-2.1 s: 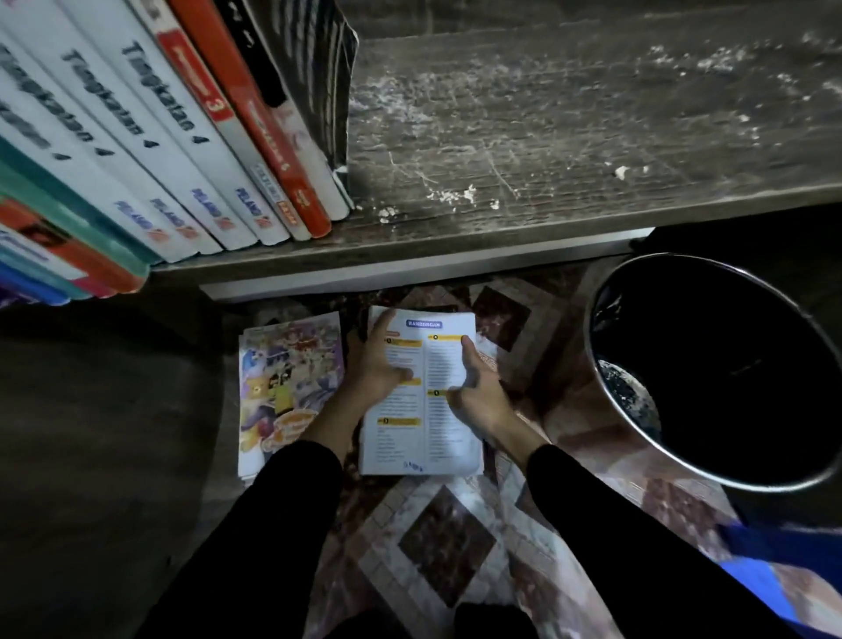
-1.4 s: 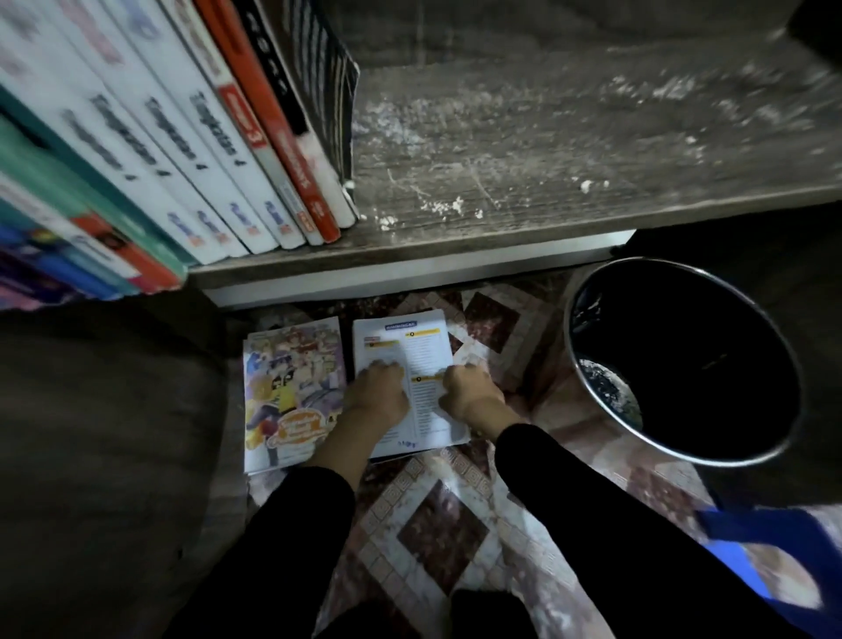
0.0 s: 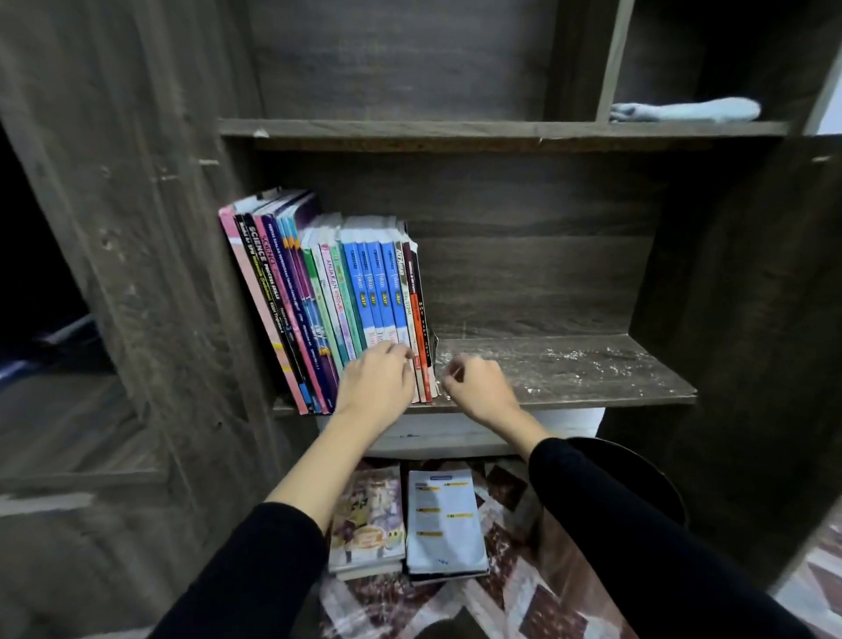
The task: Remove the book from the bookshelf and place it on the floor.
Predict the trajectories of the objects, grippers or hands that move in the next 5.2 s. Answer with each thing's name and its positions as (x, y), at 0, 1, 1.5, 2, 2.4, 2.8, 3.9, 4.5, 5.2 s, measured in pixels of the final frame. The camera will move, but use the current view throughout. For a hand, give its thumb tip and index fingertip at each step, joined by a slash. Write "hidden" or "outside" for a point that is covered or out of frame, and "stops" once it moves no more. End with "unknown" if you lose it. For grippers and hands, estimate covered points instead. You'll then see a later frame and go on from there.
book bunch with dark Hot Tips cover: (417, 320) (414, 309) (414, 324) (421, 303) (417, 303) (415, 301) outside outside outside
left hand: (407, 352)/(411, 339) (404, 281)/(384, 234) (404, 274)/(385, 232) (456, 328)/(428, 283) (434, 346)/(430, 301) (423, 339)/(402, 301) (599, 606)/(536, 526) outside/(523, 633) outside
right hand: (446, 376)/(445, 380) (411, 337)/(422, 294) (414, 367)/(422, 322) (452, 308)/(445, 291) (416, 293)/(414, 279) (424, 288)/(427, 273) (678, 590)/(708, 558) outside outside

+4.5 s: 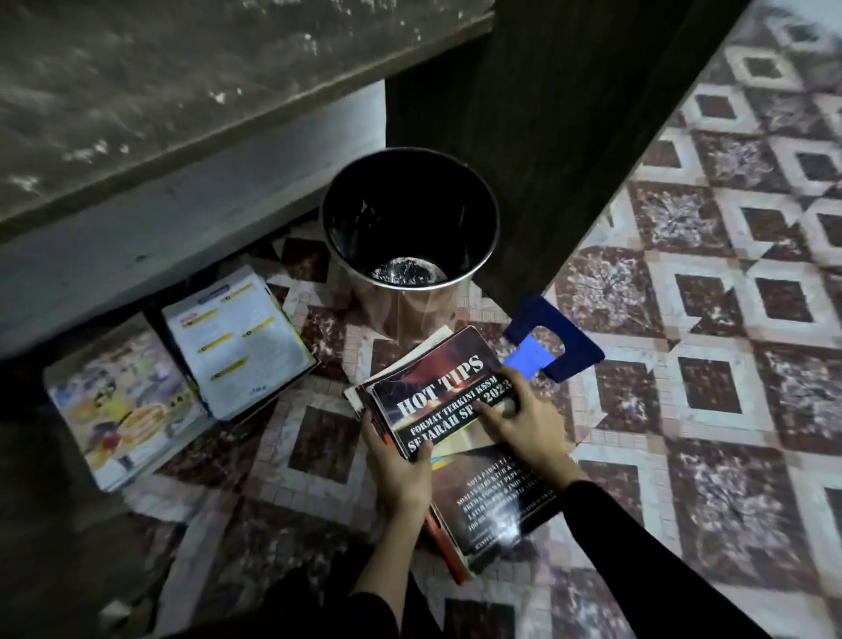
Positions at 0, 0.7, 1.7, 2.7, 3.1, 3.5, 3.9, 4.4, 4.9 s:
book bunch with dark Hot Tips cover: (460, 448) (436, 432) hidden hidden hidden hidden hidden hidden hidden
left hand: (428, 443)/(370, 410) (407, 451)/(360, 415) (293, 379)/(285, 371) unknown
right hand: (473, 400)/(492, 368) (470, 408)/(468, 371) (407, 340)/(419, 328) outside outside outside outside outside outside

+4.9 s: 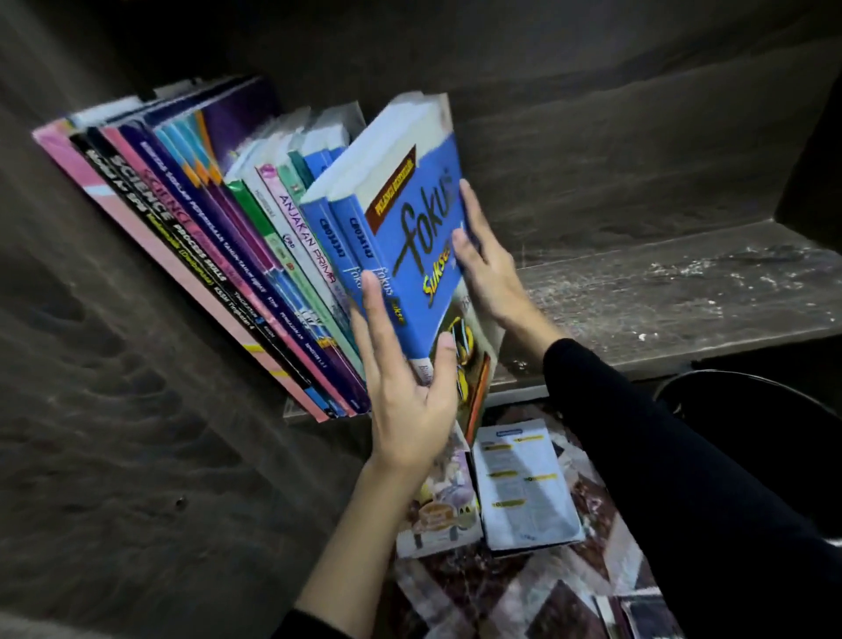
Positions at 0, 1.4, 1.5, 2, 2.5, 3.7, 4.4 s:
pair of blue Fokus books with Biologi fish cover: (414, 270) outside outside outside outside (671, 635) (671, 635)
left hand: (445, 328)/(375, 274) outside/(698, 550) outside/(691, 576) outside/(645, 619) outside/(629, 614) (705, 601)/(690, 576) (456, 406)/(452, 389)
right hand: (448, 227)/(461, 180) outside outside outside outside (822, 604)/(810, 581) (519, 432)/(521, 411)

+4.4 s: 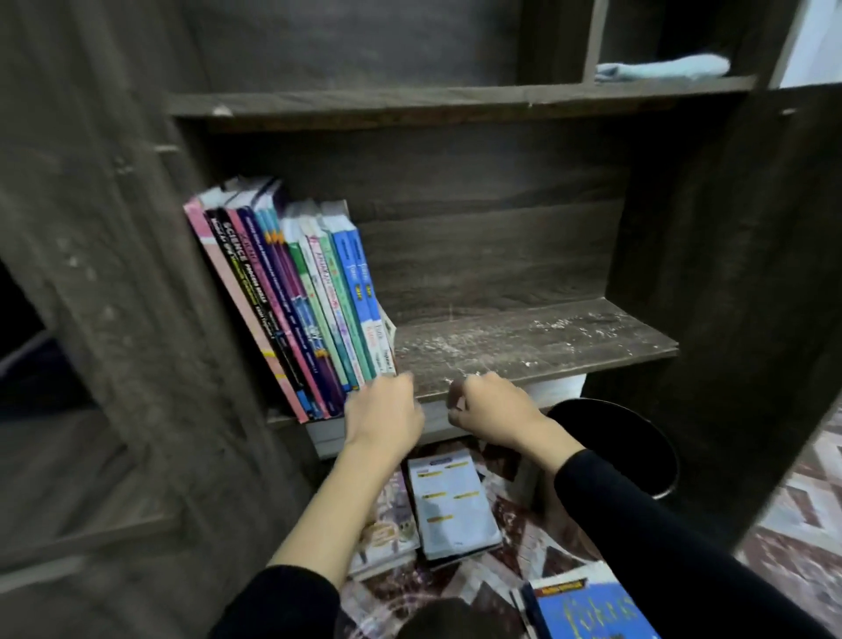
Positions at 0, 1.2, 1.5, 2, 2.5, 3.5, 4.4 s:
pair of blue Fokus books with Fizik plasma cover: (364, 300) (372, 299) (378, 321) (373, 303) (369, 299) (362, 327) (400, 556)
left hand: (411, 387)/(407, 381) (340, 265)/(322, 226) (323, 253)/(302, 208) (405, 334)/(371, 289) (383, 344)/(345, 311) (352, 372)/(291, 357) (386, 610)/(345, 569)
right hand: (449, 407)/(451, 398) (365, 319)/(373, 286) (371, 352)/(374, 308) (395, 298)/(388, 276) (379, 285)/(392, 251) (428, 284)/(442, 245) (411, 541)/(399, 526)

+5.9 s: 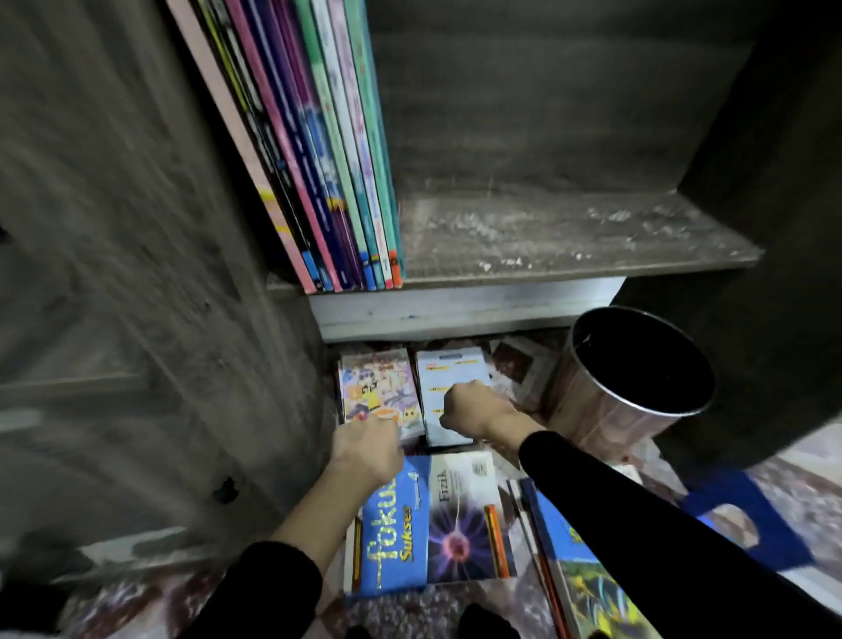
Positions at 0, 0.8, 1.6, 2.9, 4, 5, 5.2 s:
book bunch with teal Strategi cover: (366, 145) (366, 145) (378, 140) (372, 141) (540, 52) (734, 551) (689, 571)
left hand: (393, 436)/(386, 433) (368, 120)/outside (361, 129)/outside (376, 199)/(322, 130) (451, 178)/(355, 111) (645, 526)/(591, 462) (618, 547)/(561, 481)
right hand: (450, 415)/(457, 427) (363, 181)/(398, 144) (371, 191)/(384, 140) (403, 144)/(412, 106) (574, 89)/(631, 26) (738, 521)/(766, 492) (698, 543)/(725, 520)

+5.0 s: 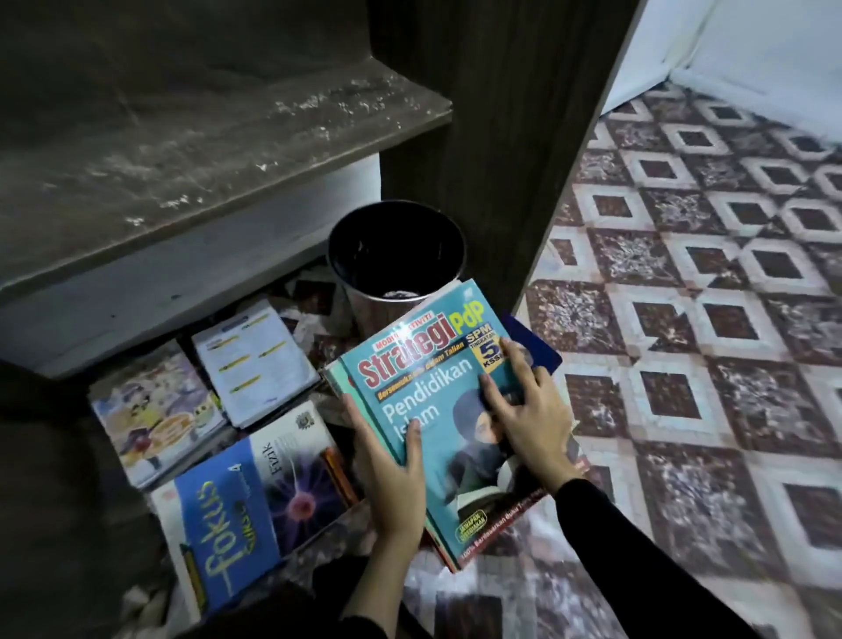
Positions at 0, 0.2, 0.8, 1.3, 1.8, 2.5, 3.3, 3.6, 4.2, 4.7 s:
book bunch with teal Strategi cover: (447, 422) (448, 440) (433, 434) (431, 442) (408, 485) stops
left hand: (417, 418)/(347, 390) (418, 440)/(351, 411) (412, 447)/(360, 417) (393, 448)/(374, 430) (336, 404)/(321, 406) outside unknown
right hand: (483, 373)/(502, 335) (478, 399)/(495, 367) (466, 397)/(477, 370) (471, 407)/(477, 394) (421, 363)/(435, 341) (137, 334)/(174, 331) outside outside outside outside

